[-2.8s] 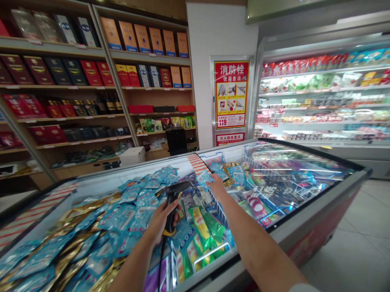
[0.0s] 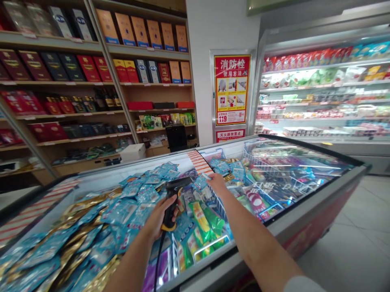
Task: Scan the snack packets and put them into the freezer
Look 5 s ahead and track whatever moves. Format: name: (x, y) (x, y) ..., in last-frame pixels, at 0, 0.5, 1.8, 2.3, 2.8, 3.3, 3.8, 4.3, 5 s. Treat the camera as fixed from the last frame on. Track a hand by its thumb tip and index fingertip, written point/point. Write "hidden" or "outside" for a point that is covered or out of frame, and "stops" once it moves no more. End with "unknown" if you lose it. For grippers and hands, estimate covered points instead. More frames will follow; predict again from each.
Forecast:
black and yellow barcode scanner: (172, 199) (173, 199) (157, 194) (146, 194) (148, 194) (160, 194) (172, 197) stops
small blue snack packet: (201, 182) (201, 182) (230, 167) hidden hidden hidden hidden hidden hidden
small blue snack packet: hidden hidden hidden hidden (166, 190) (204, 177) stops
left hand: (177, 195)/(179, 204) (179, 196)/(180, 205) (161, 190)/(165, 196) (150, 190)/(154, 192) (153, 189)/(157, 193) (167, 191)/(169, 196) (177, 194)/(179, 201) stops
right hand: (207, 181)/(206, 179) (207, 182)/(206, 179) (225, 169)/(226, 166) (180, 183)/(181, 189) (178, 184)/(176, 186) (214, 173)/(212, 171) (206, 179)/(206, 181) stops

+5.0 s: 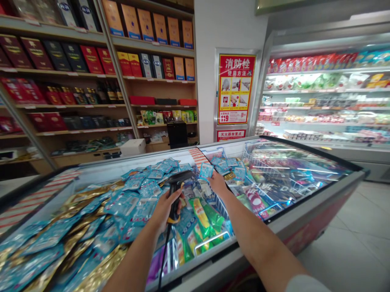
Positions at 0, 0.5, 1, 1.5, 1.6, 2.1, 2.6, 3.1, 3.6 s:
black and yellow barcode scanner: (175, 191) (173, 191) (163, 188) (163, 190) (163, 189) (165, 191) (174, 192) (178, 194) (183, 198)
small blue snack packet: (206, 172) (217, 166) (228, 166) hidden hidden hidden hidden hidden hidden
small blue snack packet: hidden hidden hidden (187, 170) (186, 170) (188, 166) (198, 175) (205, 175) (209, 171)
left hand: (183, 189)/(183, 197) (180, 188)/(181, 195) (170, 185)/(171, 186) (167, 185)/(169, 189) (168, 185)/(170, 190) (169, 185)/(171, 191) (178, 187)/(182, 195) (183, 189)/(185, 198) (190, 194)/(189, 202)
right hand: (209, 178)/(207, 177) (215, 171)/(214, 171) unknown

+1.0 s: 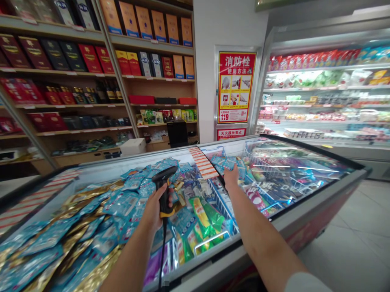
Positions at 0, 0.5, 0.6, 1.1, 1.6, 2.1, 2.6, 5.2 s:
black and yellow barcode scanner: (163, 188) (163, 189) (162, 189) (164, 190) (174, 191) (177, 193) (183, 198) (162, 188)
small blue snack packet: hidden (187, 169) (186, 169) (188, 165) (197, 174) (205, 174) (209, 170) hidden
left hand: (169, 184)/(171, 186) (166, 185)/(169, 189) (167, 184)/(169, 189) (168, 185)/(170, 190) (178, 186)/(181, 194) (183, 188)/(184, 197) (190, 193)/(189, 201) (166, 184)/(168, 187)

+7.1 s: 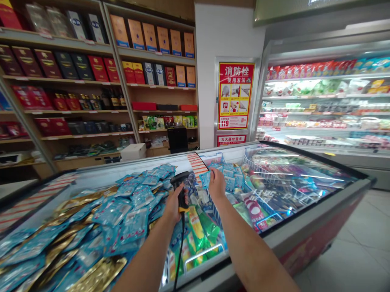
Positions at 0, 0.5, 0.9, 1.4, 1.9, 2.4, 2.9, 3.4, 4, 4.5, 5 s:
black and yellow barcode scanner: (180, 188) (182, 189) (183, 191) (184, 191) (181, 190) (170, 184) (69, 208) (96, 205) (119, 192) outside (78, 222)
small blue snack packet: (207, 179) (207, 176) (203, 180) (203, 179) (217, 175) hidden hidden hidden hidden hidden hidden
pile of blue and gold snack packets: (97, 225) (97, 225) (97, 225) (97, 225) (97, 225) (97, 225) (78, 246) (76, 245) (80, 262) (79, 260) (125, 236)
left hand: (185, 184)/(184, 189) (186, 186)/(187, 190) (188, 186)/(188, 191) (190, 187)/(189, 193) (187, 185)/(187, 189) (174, 180)/(175, 184) (81, 202)/(83, 204) (106, 200)/(110, 203) (122, 187)/(128, 189) outside (85, 215)/(91, 216)
right hand: (212, 174)/(208, 170) (206, 182)/(211, 171) (206, 180)/(208, 178) (206, 179)/(207, 178) (220, 177)/(220, 173) (214, 181)/(214, 173) (157, 190)/(163, 178) (118, 206)/(125, 199) (172, 193)/(172, 187) (177, 277)/(165, 240) (170, 267)/(159, 236)

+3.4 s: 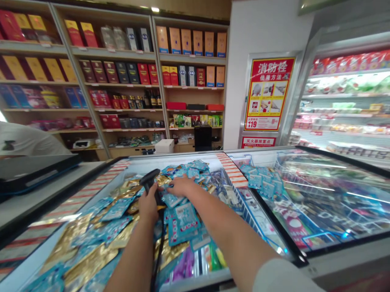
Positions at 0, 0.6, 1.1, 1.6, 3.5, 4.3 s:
black and yellow barcode scanner: (151, 187) (170, 179) (46, 237) (140, 197) (116, 196) (139, 195)
pile of blue and gold snack packets: (143, 216) (154, 228) (159, 224) (185, 215) (187, 204) (189, 198)
left hand: (159, 183)/(160, 187) (174, 175)/(176, 178) (59, 226)/(63, 225) (145, 193)/(148, 195) (123, 192)/(123, 195) (141, 191)/(145, 192)
right hand: (165, 190)/(168, 186) (209, 187)/(207, 181) (221, 265)/(208, 228) (214, 254)/(202, 224) (137, 190)/(137, 185) (163, 170)/(168, 164)

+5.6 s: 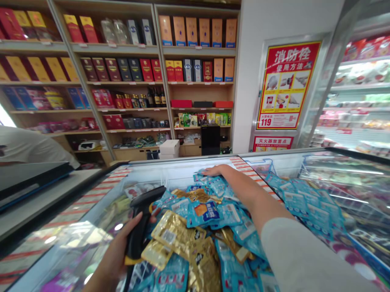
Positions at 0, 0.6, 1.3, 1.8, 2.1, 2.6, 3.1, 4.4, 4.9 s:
black and yellow barcode scanner: (141, 221) (138, 208) (182, 200) (233, 184) (229, 169) (256, 211) (258, 211) (270, 220) (274, 222)
pile of blue and gold snack packets: (204, 227) (217, 250) stops
small blue snack packet: hidden hidden hidden (257, 198) (267, 197) (266, 199) (269, 191) (268, 196) (269, 196)
left hand: (146, 217)/(152, 216) (142, 207)/(150, 205) (185, 196)/(194, 191) (232, 173)/(240, 175) (228, 166)/(236, 169) (263, 205)/(258, 206) (268, 208)/(264, 212) (284, 215)/(274, 222) (288, 219)/(277, 224)
right hand: (200, 177)/(203, 171) (249, 181)/(240, 173) (303, 203)/(290, 191) (265, 204)/(268, 204) (274, 200)/(273, 198) (273, 205)/(271, 190) (276, 193)/(269, 188) (277, 195)/(271, 194) (280, 196)/(273, 193)

